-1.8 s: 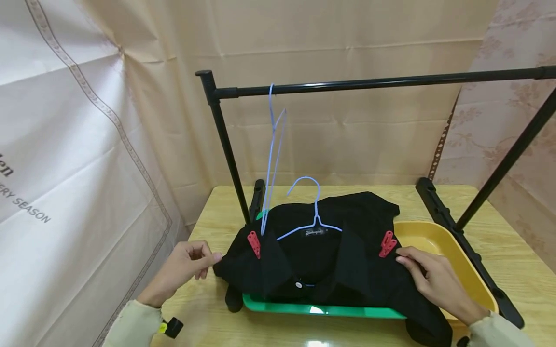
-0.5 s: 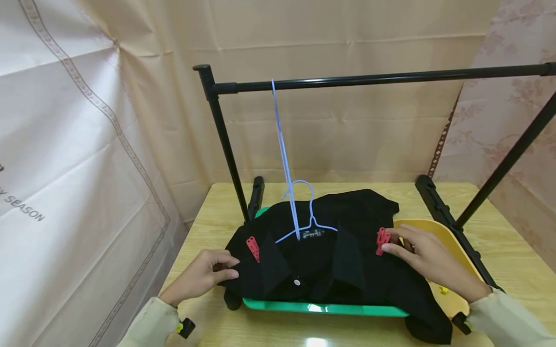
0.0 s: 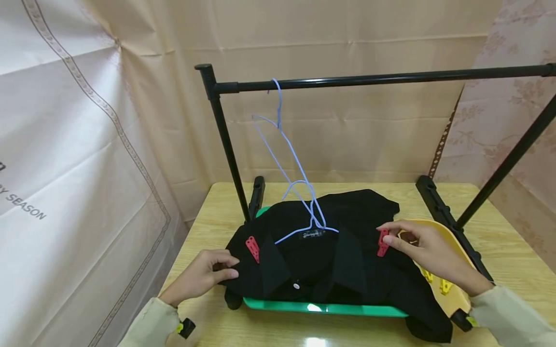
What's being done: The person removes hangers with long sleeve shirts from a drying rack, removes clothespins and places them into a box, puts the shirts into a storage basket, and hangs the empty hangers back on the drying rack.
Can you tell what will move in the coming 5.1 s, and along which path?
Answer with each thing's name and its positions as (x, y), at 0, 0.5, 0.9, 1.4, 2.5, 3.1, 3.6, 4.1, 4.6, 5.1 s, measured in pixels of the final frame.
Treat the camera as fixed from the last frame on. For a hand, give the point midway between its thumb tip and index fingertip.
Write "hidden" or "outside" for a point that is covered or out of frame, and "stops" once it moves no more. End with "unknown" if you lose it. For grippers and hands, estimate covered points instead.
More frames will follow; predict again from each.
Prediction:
red clothespin: (383, 243) (384, 246) (384, 247) (387, 247) (385, 234) (390, 232) (397, 233) (409, 236) (419, 239) (432, 243)
right hand: (382, 234) (385, 240) (385, 242) (388, 240) (390, 228) (395, 225) (403, 226) (414, 227) (424, 232) (438, 237)

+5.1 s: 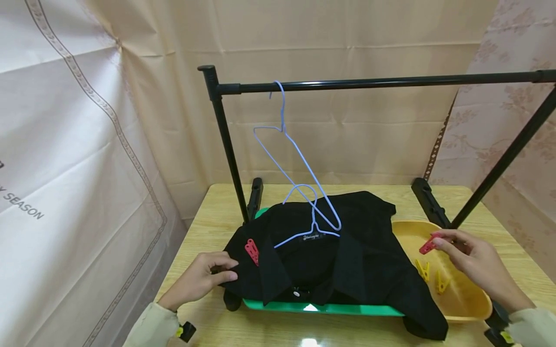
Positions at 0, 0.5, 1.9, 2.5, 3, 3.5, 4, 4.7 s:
red clothespin: (429, 244) (436, 249) (444, 269) (441, 277) (434, 277) stops
right hand: (435, 237) (439, 243) (439, 263) (436, 268) (434, 267) (435, 258) (432, 246) (421, 237)

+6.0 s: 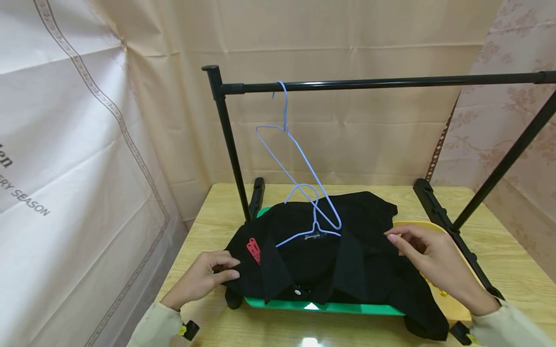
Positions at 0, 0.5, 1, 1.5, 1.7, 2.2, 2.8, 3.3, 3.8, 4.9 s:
right hand: (389, 237) (379, 243) (369, 243) (353, 244) (347, 246) (324, 250) (299, 253) (284, 252) (272, 246) (261, 252)

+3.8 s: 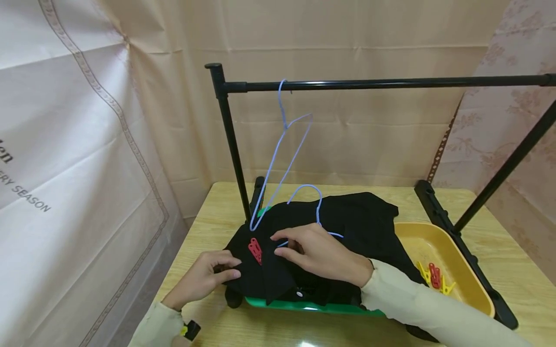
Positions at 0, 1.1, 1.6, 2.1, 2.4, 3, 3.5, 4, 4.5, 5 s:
right hand: (274, 246) (262, 252) (255, 258) (249, 259) (248, 262) (246, 258) (244, 254) (246, 260) (253, 258) (263, 259)

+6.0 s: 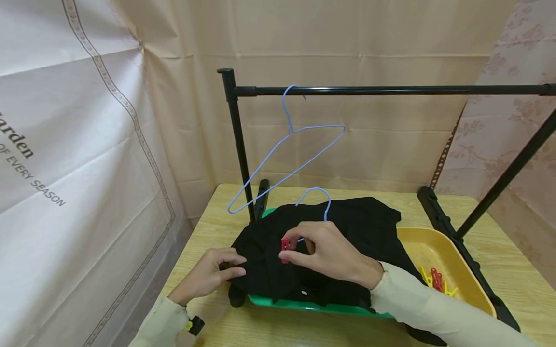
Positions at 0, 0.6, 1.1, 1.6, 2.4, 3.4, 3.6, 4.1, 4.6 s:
red clothespin: (286, 250) (296, 248) (304, 249) (312, 247) (326, 245) (348, 244) (354, 242) (365, 242) (383, 245)
right hand: (283, 252) (294, 248) (302, 248) (311, 247) (326, 246) (352, 241) (357, 239) (369, 238) (387, 239)

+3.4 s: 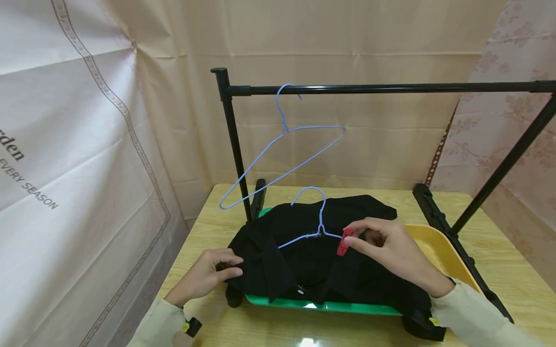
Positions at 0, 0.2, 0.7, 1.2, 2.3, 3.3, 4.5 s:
red clothespin: (344, 242) (350, 240) (360, 240) (378, 242) (414, 251) (427, 263) (433, 292)
right hand: (348, 239) (353, 237) (364, 236) (382, 236) (419, 242) (431, 255) (427, 285)

